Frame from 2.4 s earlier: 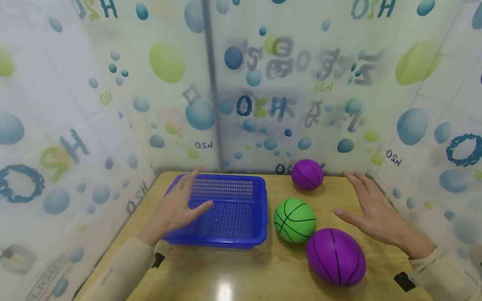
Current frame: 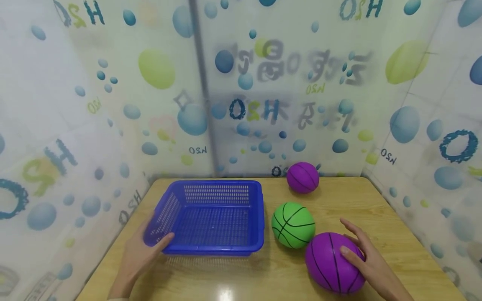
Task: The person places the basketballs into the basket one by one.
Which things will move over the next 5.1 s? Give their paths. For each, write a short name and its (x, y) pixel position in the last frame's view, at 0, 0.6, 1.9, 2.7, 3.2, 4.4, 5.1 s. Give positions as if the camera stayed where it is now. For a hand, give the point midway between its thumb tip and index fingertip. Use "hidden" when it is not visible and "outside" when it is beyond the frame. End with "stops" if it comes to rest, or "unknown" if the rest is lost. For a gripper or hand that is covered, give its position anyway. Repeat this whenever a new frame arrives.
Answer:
purple basketball: (335, 263) (336, 263) (353, 238) (323, 195) (281, 183) (225, 206) (223, 224)
right hand: (338, 230) (334, 250) (355, 224) (325, 184) (282, 173) (223, 198) (222, 204)

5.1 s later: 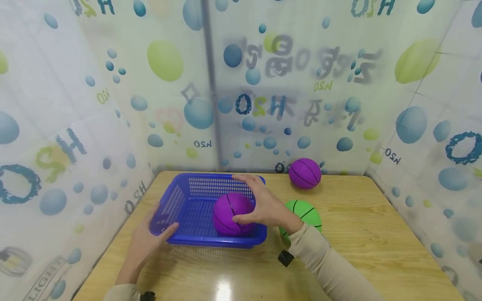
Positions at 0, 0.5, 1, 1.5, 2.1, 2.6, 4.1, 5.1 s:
green basketball: (301, 220) (301, 220) (301, 220) (301, 220) (301, 220) (301, 220) (298, 220) (302, 207)
right hand: (228, 197) (234, 194) (237, 191) (249, 185) (281, 177) (305, 189) (295, 215) (300, 200)

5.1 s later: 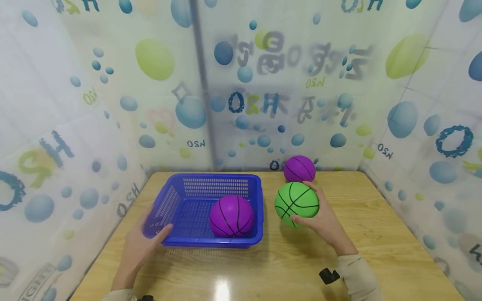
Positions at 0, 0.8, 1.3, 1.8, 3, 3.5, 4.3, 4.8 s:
green basketball: (297, 205) (304, 171) (282, 166) (253, 165) (195, 178) (194, 216) stops
right hand: (295, 198) (301, 167) (280, 161) (250, 160) (190, 170) (190, 169) (198, 159) (210, 130)

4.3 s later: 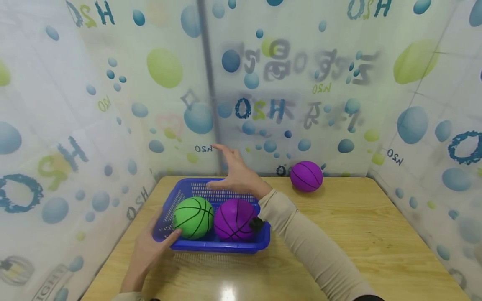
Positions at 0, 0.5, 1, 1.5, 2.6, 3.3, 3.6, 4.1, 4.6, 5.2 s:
purple basketball: (307, 176) (307, 176) (307, 176) (307, 176) (307, 176) (307, 176) (311, 178) (316, 180) (317, 182) (318, 183)
right hand: (205, 164) (217, 134) (247, 90) (301, 57) (311, 126) (306, 148) (306, 160) (310, 170) (313, 171) (316, 174)

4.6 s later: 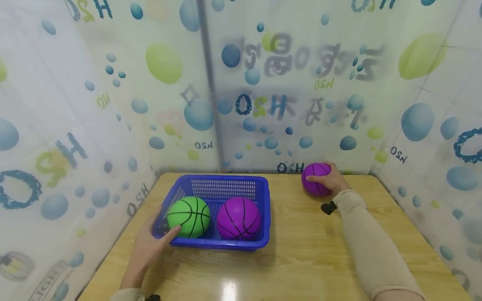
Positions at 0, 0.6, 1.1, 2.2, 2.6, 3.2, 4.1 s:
purple basketball: (318, 180) (319, 181) (320, 181) (313, 166) (289, 156) (244, 155) (215, 166)
right hand: (314, 169) (317, 172) (318, 171) (312, 158) (287, 148) (243, 147) (213, 159)

